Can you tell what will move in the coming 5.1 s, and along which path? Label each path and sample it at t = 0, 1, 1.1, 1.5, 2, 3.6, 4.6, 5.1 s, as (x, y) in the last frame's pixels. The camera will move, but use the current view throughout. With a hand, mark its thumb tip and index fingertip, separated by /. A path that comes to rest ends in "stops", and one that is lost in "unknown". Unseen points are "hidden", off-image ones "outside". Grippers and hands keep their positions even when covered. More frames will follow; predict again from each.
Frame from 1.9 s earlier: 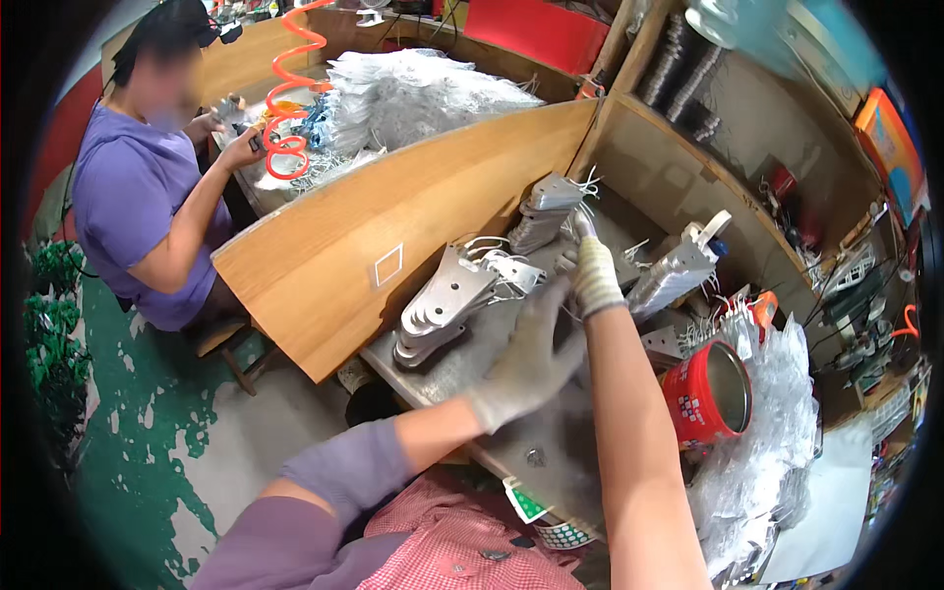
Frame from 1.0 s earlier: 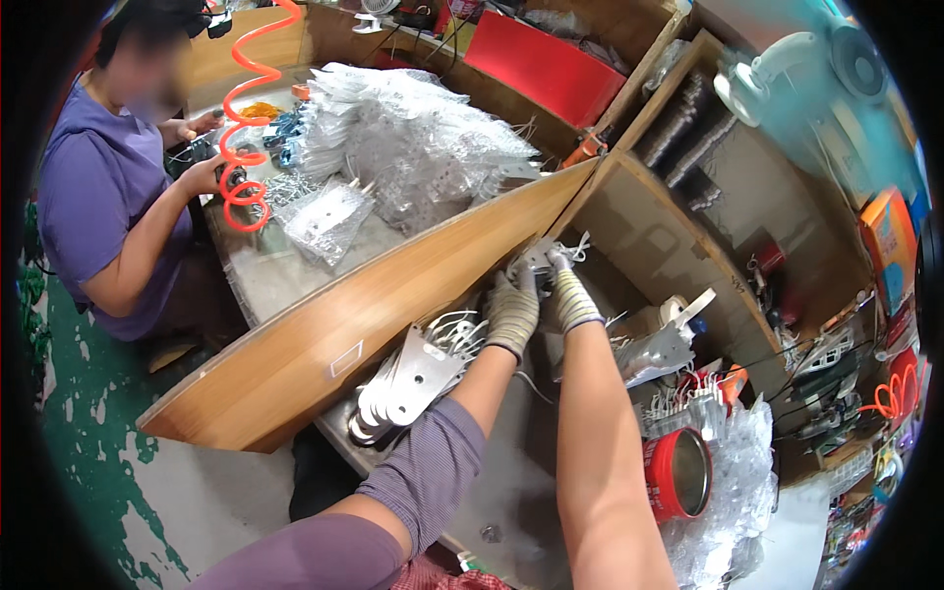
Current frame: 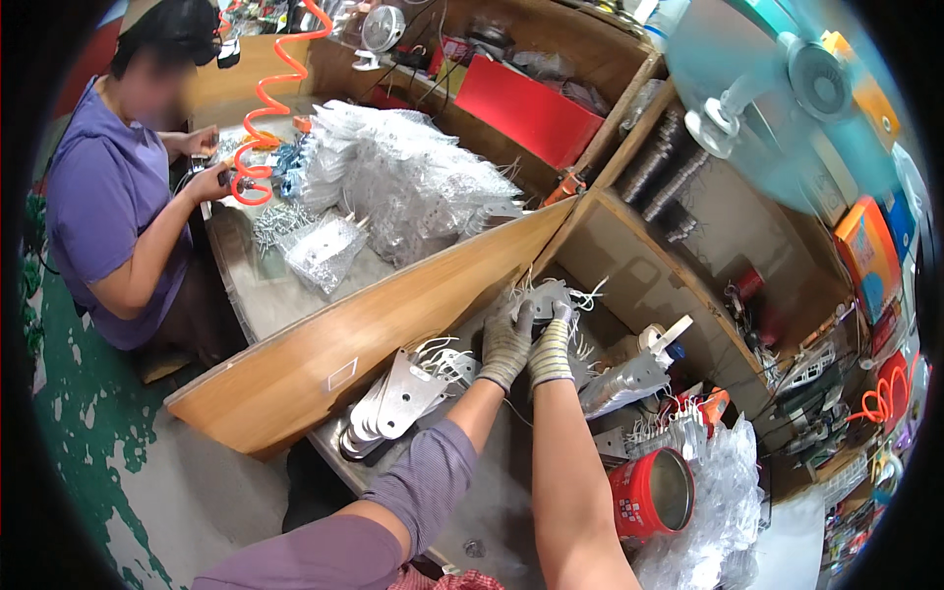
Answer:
stack of metal plates with white wires: (540, 307) (496, 534) (494, 533) (503, 541) stops
triangular metal plate with white wires: (466, 361) (466, 361) (466, 361) (466, 361) (471, 350) outside outside hidden
triangular metal plate with white wires: hidden (517, 530) (516, 531) (534, 546) stops
left hand: (535, 301)/(527, 293) (490, 522)/(487, 512) (490, 510)/(484, 503) (511, 440)/(514, 421) (446, 365)/(463, 348) outside outside outside
right hand: (563, 292)/(543, 290) (526, 544)/(491, 527) (514, 555)/(475, 546) (439, 588)/(424, 559) outside outside outside unknown

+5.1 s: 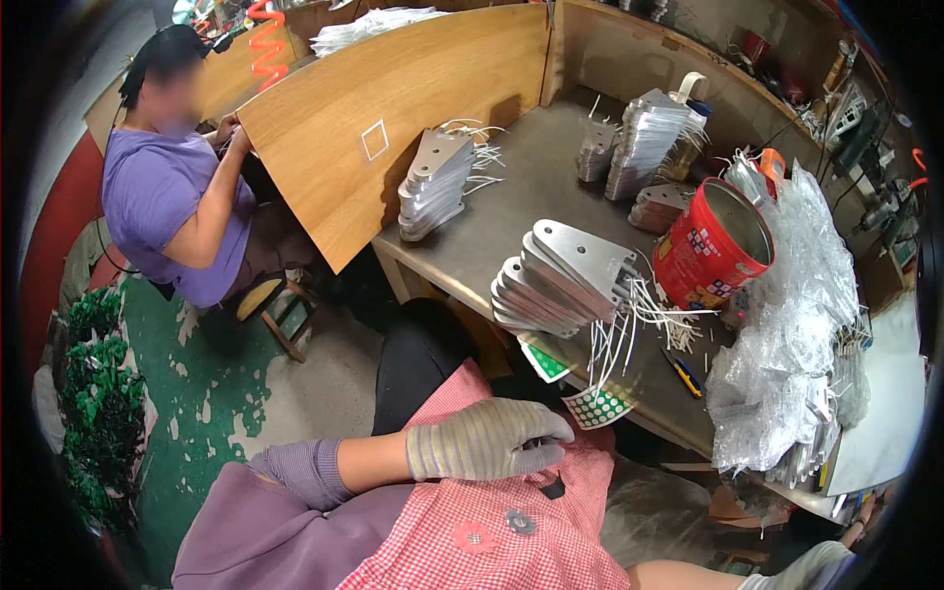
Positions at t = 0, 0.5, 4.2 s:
triangular metal plate with white wires: (791, 538) (815, 562) hidden
left hand: (555, 457)/(569, 433) (557, 474)/(568, 458) (553, 528)/(580, 496)

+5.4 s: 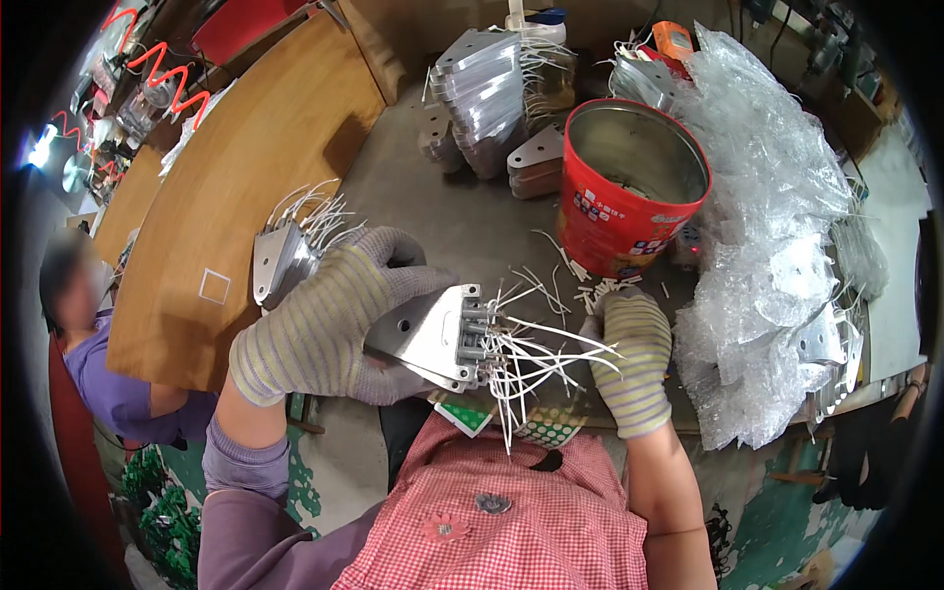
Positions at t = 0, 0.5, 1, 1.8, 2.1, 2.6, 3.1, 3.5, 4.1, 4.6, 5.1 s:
triangular metal plate with white wires: (428, 333) hidden hidden hidden hidden hidden (442, 335) (457, 363) (455, 372) (421, 340) hidden
small white wire sleeve: hidden (620, 325) (625, 325) (634, 325) (637, 324) (620, 329) (537, 329) (522, 324) (525, 330) (483, 316) hidden
left hand: (414, 383)/(448, 280) (567, 332)/(562, 311) (566, 328)/(563, 308) (569, 330)/(566, 309) (567, 329)/(567, 308) (570, 339)/(573, 312) (472, 395)/(475, 278) (495, 419)/(481, 290) (504, 442)/(493, 291) (456, 398)/(456, 281) (509, 377)/(501, 326)
right hand: (592, 318)/(605, 312) (638, 340)/(643, 314) (665, 336)/(673, 335) (638, 330)/(650, 309) (642, 328)/(662, 300) (630, 336)/(638, 318) (563, 342)/(555, 312) (533, 339)/(538, 308) (555, 385)/(575, 334) (621, 341)/(643, 322) (596, 294)/(603, 287)

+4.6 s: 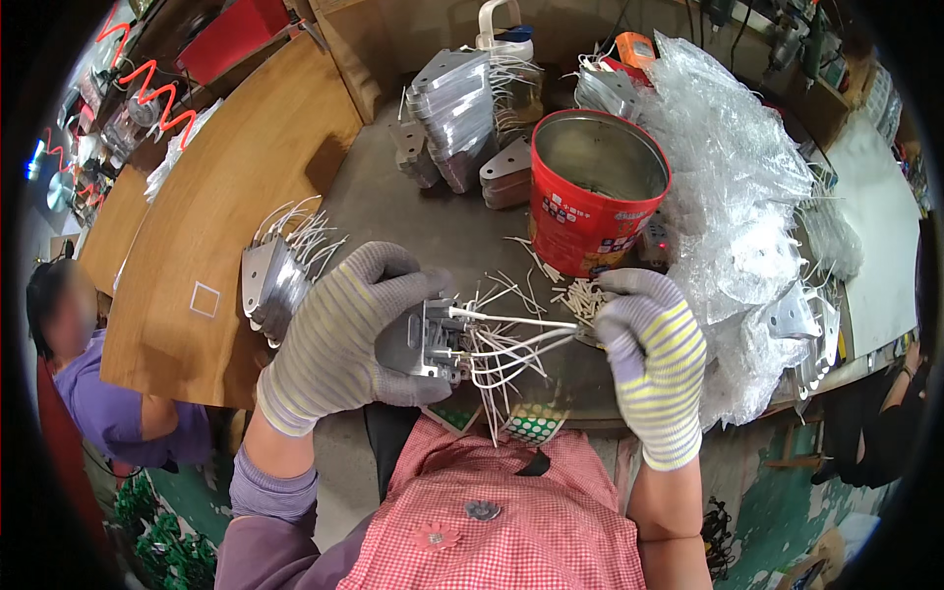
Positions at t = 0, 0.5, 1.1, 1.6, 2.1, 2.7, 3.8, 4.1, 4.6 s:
small white wire sleeve: hidden hidden (600, 333) (573, 348) (599, 353) hidden hidden hidden (603, 349)
left hand: (444, 394)/(439, 282) (493, 371)/(483, 323) (524, 359)/(512, 336) (536, 358)/(526, 339) (543, 365)/(527, 349) (547, 372)/(544, 350) (592, 357)/(579, 346) (576, 355)/(559, 345) (551, 370)/(531, 349)
right hand: (599, 332)/(618, 312) (574, 296)/(581, 289) (607, 337)/(617, 321) (578, 355)/(591, 336) (595, 361)/(623, 312) (610, 367)/(635, 337) (673, 329)/(667, 307) (655, 357)/(680, 324) (597, 354)/(627, 307)

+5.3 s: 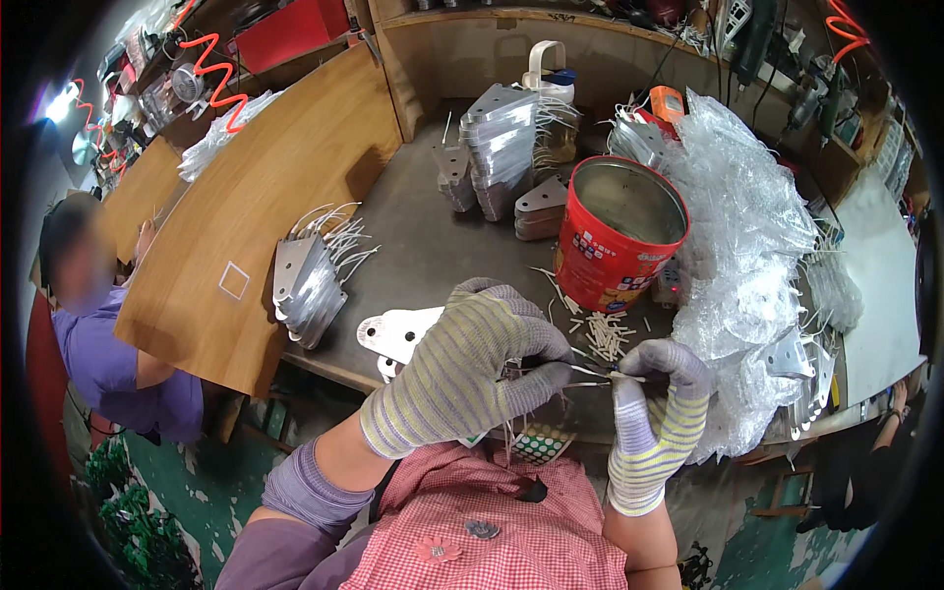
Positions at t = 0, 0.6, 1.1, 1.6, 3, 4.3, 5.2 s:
triangular metal plate with white wires: hidden hidden (452, 352) (468, 379) (314, 257) (281, 267) (281, 267)
triangular metal plate with white wires: hidden hidden hidden hidden (438, 343) (443, 346) (483, 392)
small white wire sleeve: (625, 378) (575, 380) (545, 385) (512, 389) hidden hidden hidden
left hand: (563, 384)/(554, 360) (552, 401)/(556, 364) (470, 405)/(470, 305) (477, 431)/(480, 322) (356, 249)/(341, 214) (458, 404)/(468, 311) (489, 425)/(505, 334)
right hand: (618, 380)/(645, 353) (581, 386)/(591, 365) (526, 394)/(520, 365) (518, 400)/(519, 361) (582, 329)/(588, 317) (531, 358)/(542, 334) (537, 388)/(537, 356)

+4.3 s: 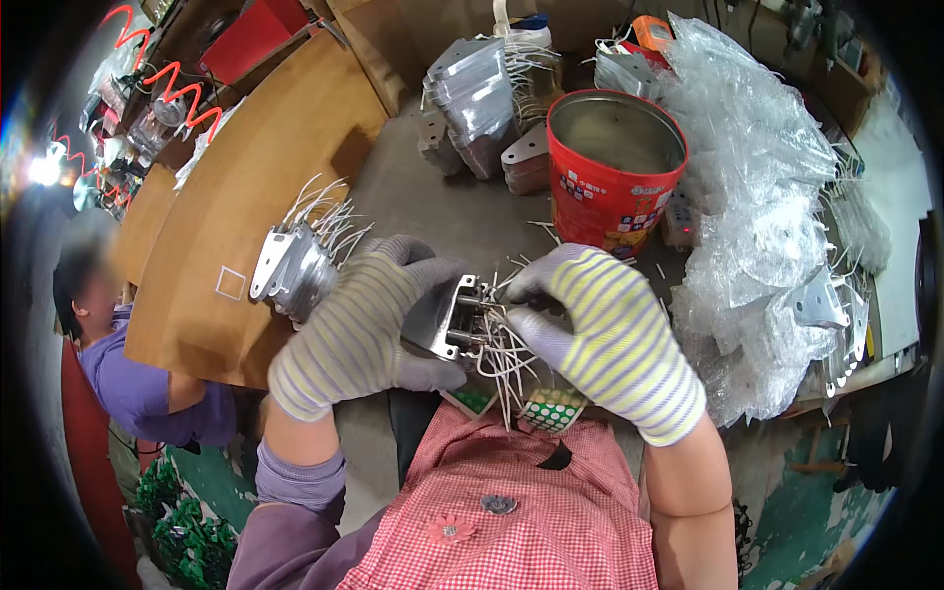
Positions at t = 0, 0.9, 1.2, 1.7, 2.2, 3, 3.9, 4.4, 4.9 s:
triangular metal plate with white wires: (434, 317) (467, 364) (447, 325) (424, 311) (402, 298) (402, 298) (423, 312) (434, 320) (444, 353)
small white wire sleeve: hidden hidden hidden hidden (603, 321) hidden (545, 315) (507, 300) (514, 304)
left hand: (454, 377)/(453, 277) (482, 399)/(483, 299) (475, 370)/(463, 266) (507, 332)/(515, 267) (551, 321)/(549, 306) (561, 318)/(556, 299) (510, 326)/(516, 295) (455, 376)/(433, 275) (470, 408)/(446, 300)
right hand: (522, 322)/(533, 294) (529, 356)/(523, 320) (547, 335)/(561, 318) (624, 312)/(632, 297) (608, 334)/(615, 314) (623, 289)/(632, 283) (565, 323)/(564, 291) (516, 312)/(518, 283) (534, 338)/(520, 312)

